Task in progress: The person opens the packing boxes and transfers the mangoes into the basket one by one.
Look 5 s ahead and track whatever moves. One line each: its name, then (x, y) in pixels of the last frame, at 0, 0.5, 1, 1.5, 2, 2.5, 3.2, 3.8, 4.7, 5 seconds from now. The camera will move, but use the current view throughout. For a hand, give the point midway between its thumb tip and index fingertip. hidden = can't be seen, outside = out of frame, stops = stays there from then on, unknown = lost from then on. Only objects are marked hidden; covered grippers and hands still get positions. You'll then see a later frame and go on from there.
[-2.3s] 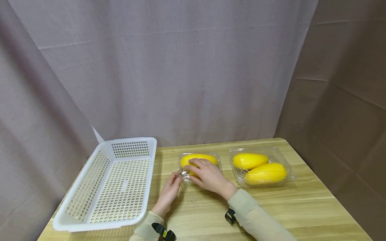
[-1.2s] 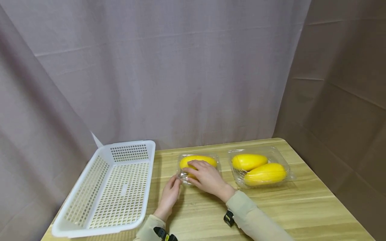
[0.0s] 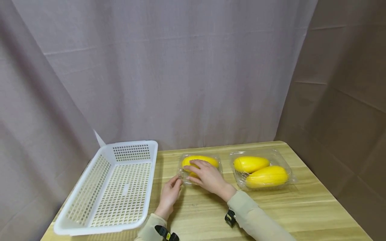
right hand: (192, 172) (200, 172) (212, 171) (215, 170) (215, 168) (216, 168) (216, 166) (217, 162) (218, 140) (217, 139)

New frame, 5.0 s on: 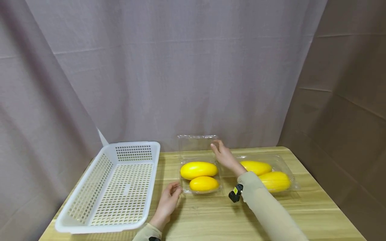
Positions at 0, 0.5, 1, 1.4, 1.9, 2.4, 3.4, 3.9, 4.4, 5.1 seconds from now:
left hand: (187, 185) (187, 185) (187, 185) (187, 185) (187, 185) (187, 186) (199, 180) (207, 181) stops
right hand: (219, 142) (221, 149) (220, 153) (221, 159) (225, 164) (225, 167) stops

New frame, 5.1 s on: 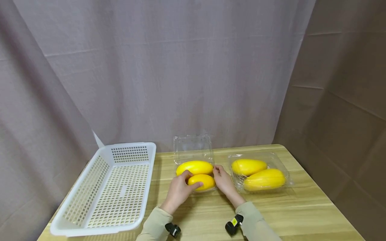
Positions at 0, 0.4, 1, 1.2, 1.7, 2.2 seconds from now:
small yellow mango: (201, 182) (200, 181) (197, 172) (197, 167) (198, 145) (193, 131)
left hand: (205, 180) (204, 178) (201, 170) (201, 164) (200, 143) (195, 128)

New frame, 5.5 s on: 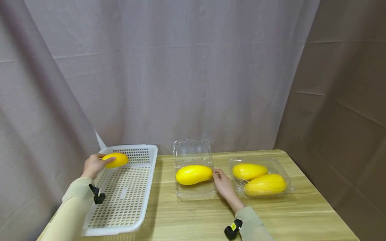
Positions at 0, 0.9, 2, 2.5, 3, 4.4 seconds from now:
small yellow mango: (115, 160) (114, 166) (114, 172) (117, 173) (115, 174) (120, 173)
left hand: (118, 157) (118, 165) (122, 174) (124, 174) (122, 170) (147, 147)

